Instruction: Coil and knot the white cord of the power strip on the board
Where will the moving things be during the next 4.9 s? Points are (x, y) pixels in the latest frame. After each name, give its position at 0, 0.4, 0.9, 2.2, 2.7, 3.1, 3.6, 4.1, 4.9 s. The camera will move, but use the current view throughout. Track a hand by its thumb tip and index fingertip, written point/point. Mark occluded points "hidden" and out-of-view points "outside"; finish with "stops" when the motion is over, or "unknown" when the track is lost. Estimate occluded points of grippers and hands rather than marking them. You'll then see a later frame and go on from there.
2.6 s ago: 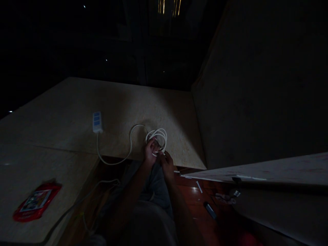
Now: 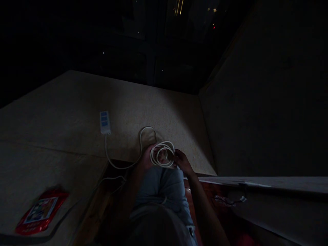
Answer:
white power strip with cord: (161, 150) (160, 149) (159, 149) (154, 149) (153, 146) (155, 147) (156, 147) (159, 147) (164, 152)
right hand: (171, 156)/(170, 154) (170, 156)/(171, 154) (169, 159)/(169, 151) (163, 151)/(160, 146) (161, 146)/(164, 136) (163, 153)/(165, 141) (168, 149)/(163, 147) (170, 150)/(166, 147) (173, 151)/(169, 154)

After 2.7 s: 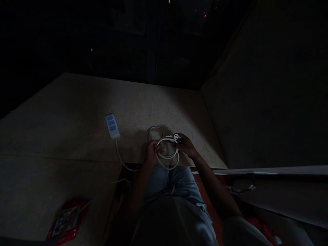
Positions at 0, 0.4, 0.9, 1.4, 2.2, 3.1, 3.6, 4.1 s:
white power strip with cord: (165, 146) (167, 147) (169, 147) (171, 147) (176, 151) stops
left hand: (158, 141)/(159, 143) (160, 141)/(159, 147) (158, 139)/(158, 147) (160, 142)/(162, 143) (165, 142)/(169, 145) (166, 141)/(168, 146) (162, 142)/(165, 144) (164, 141)/(168, 144)
right hand: (174, 146)/(174, 136) (175, 152)/(175, 140) (181, 148)/(175, 146) (183, 148)/(178, 146) (185, 150)/(181, 153) (190, 148)/(187, 152) (192, 155)/(187, 149) (190, 148)/(184, 147)

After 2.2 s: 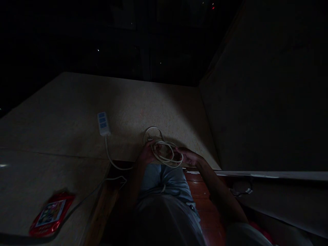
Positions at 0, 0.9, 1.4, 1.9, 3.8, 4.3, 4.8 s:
right hand: (174, 149)/(170, 152) (180, 147)/(177, 152) (180, 154)/(176, 148) (178, 147)/(173, 146) (170, 146)/(166, 142) (166, 150)/(168, 146) (164, 143)/(166, 143)

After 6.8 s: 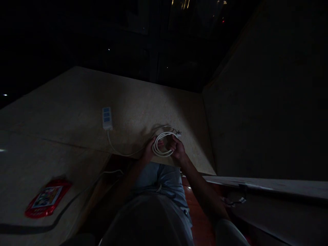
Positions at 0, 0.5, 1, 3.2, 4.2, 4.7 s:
white power strip with cord: (163, 142) (157, 134) (156, 134) (165, 139) (171, 141) (168, 138)
right hand: (172, 135)/(175, 142) (168, 135)/(167, 141) (171, 142)/(170, 139) (174, 143)/(177, 145) (183, 143)/(185, 144) (179, 139)/(180, 143)

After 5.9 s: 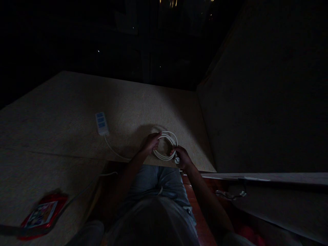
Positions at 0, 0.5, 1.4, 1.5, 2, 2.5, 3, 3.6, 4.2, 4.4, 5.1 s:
white power strip with cord: (164, 144) (164, 143) (166, 142) (166, 141) (163, 139) (163, 140) (161, 138) (161, 130) (167, 131) (169, 134) (171, 135)
left hand: (163, 132)/(161, 138) (165, 136)/(162, 137) (164, 141)/(161, 140) (164, 144)/(162, 140) (157, 134)/(154, 132) (156, 127)/(153, 132) (158, 125)/(154, 132) (163, 118)/(158, 123) (184, 128)/(177, 125) unknown
right hand: (172, 147)/(173, 149) (170, 145)/(175, 139) (173, 136)/(171, 140) (173, 135)/(171, 140) (171, 139)/(172, 141) (171, 144)/(173, 142) (170, 138)/(170, 140) (171, 135)/(171, 129) (183, 131)/(188, 112) (181, 133)/(175, 113) (178, 126)/(177, 124)

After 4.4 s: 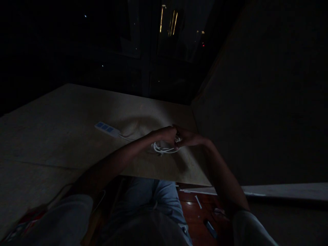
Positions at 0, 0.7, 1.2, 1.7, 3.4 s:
white power strip with cord: (165, 146) (167, 147) (173, 146) (174, 128) (169, 159)
right hand: (176, 145)/(171, 126) (173, 139)/(173, 137) (167, 139)/(174, 139) (175, 112)/(182, 121) (183, 160)/(177, 166)

